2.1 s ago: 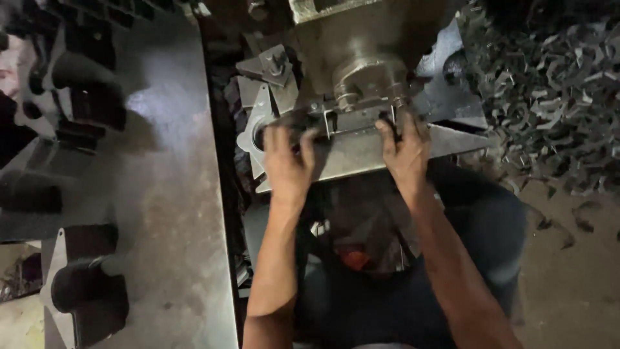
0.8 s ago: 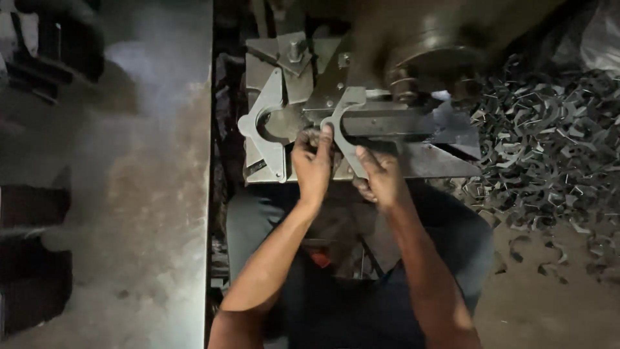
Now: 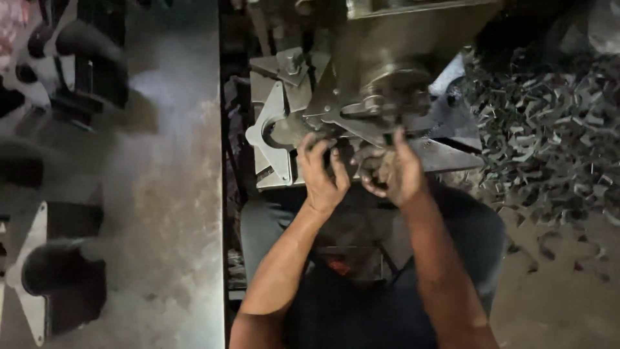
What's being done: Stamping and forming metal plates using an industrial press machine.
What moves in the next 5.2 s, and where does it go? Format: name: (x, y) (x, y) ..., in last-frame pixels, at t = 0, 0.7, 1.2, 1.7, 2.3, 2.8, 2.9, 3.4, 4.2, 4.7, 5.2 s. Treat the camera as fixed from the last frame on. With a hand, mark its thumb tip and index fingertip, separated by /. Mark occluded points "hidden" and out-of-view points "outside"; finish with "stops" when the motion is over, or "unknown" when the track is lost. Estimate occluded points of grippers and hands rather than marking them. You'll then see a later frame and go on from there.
notched metal plate: (356, 128) (356, 134) (399, 111) (407, 114) (399, 104) (386, 110) (386, 113) (385, 115) (511, 127) hidden hidden
notched metal plate: (260, 135) (260, 135) (260, 135) (260, 135) (260, 135) (260, 135) (260, 135) (260, 135) (267, 122) (331, 157) (336, 140)
left hand: (333, 150)/(326, 139) (344, 132)/(346, 130) (364, 145)/(367, 141) (369, 148)/(368, 141) (375, 129)/(373, 106) (344, 141)/(343, 133) (347, 140)/(344, 135) (347, 134)/(341, 129) (262, 126)/(251, 139) (319, 149)/(307, 147) (326, 142)/(325, 152)
right hand: (394, 125)/(364, 147) (405, 159)/(392, 157) (395, 151)/(390, 136) (400, 139)/(410, 114) (407, 144)/(422, 125) (413, 137)/(408, 117) (414, 137)/(408, 118) (405, 132)/(407, 116) (500, 129)/(490, 130) (362, 173)/(345, 188) (358, 155)/(352, 172)

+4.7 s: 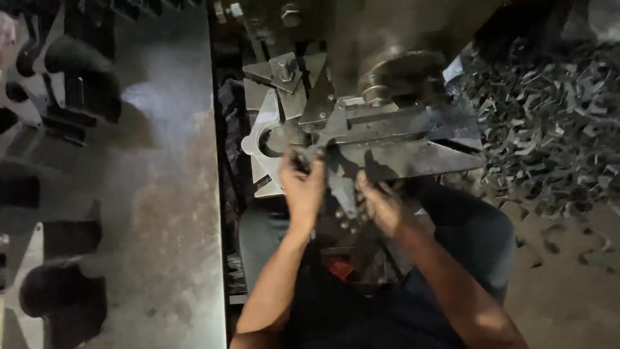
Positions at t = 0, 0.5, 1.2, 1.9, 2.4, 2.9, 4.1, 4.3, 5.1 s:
notched metal plate: (331, 160) (337, 142) (338, 137) (336, 141) (391, 113) (384, 108) (373, 99) (382, 101) (374, 126)
left hand: (318, 152)/(307, 150) (326, 145)/(325, 155) (338, 158)/(327, 155) (324, 136)/(325, 127) (370, 147)/(373, 137) (365, 146)/(364, 141) (340, 136)/(340, 130) (344, 134)/(341, 130) (309, 134)/(299, 122)
right hand: (363, 176)/(347, 190) (358, 157)/(353, 174) (359, 149)/(354, 162) (399, 137)/(379, 130) (396, 150)/(392, 133) (387, 146)/(383, 131) (406, 126)/(407, 111) (417, 125)/(410, 108) (393, 130)/(416, 108)

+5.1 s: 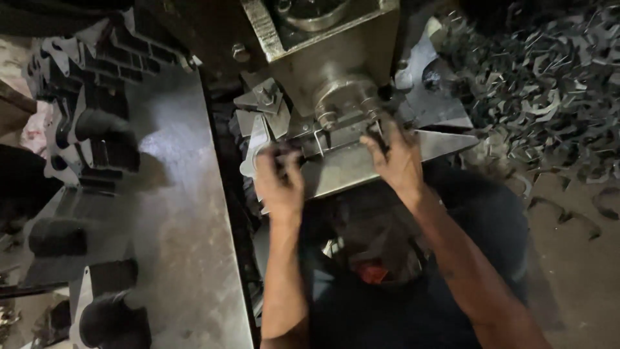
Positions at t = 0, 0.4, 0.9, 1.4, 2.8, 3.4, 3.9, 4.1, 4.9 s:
notched metal plate: (349, 134) (468, 128) hidden hidden hidden hidden hidden hidden hidden
notched metal plate: (252, 160) (243, 157) (324, 163) (317, 162) (330, 145) (368, 117) (363, 113) (354, 112) (343, 121)
left hand: (287, 155)/(274, 147) (242, 170)/(234, 181) (307, 169)/(288, 168) (303, 167)/(305, 175) (334, 153)/(338, 154) (353, 154)/(354, 150) (354, 152)/(358, 136) (348, 133)/(355, 111) (317, 157)/(312, 147)
right hand: (366, 134)/(381, 110) (487, 96)/(470, 96) (354, 176)/(346, 196) (335, 167)/(337, 185) (362, 176)/(350, 179) (380, 153)/(369, 139) (369, 128)/(387, 101) (369, 140)/(377, 128) (376, 135)/(366, 122)

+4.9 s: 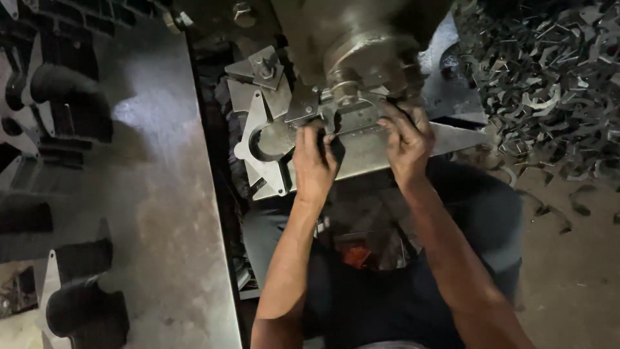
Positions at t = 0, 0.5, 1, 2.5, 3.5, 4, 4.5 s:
notched metal plate: (356, 100) (354, 106) (344, 118) hidden hidden hidden hidden
notched metal plate: (247, 149) (247, 149) (259, 131) (319, 130) (372, 86) (362, 82) (362, 85)
left hand: (325, 137)/(321, 126) (319, 141)/(316, 125) (260, 143)/(244, 152) (306, 151)/(296, 140) (353, 136)/(354, 130) (351, 136)/(348, 132) (353, 114)/(363, 89)
right hand: (391, 119)/(382, 104) (378, 115)/(380, 103) (382, 131)/(392, 132) (362, 135)/(344, 157) (384, 128)/(374, 109) (371, 126)/(363, 111) (373, 119)/(379, 106)

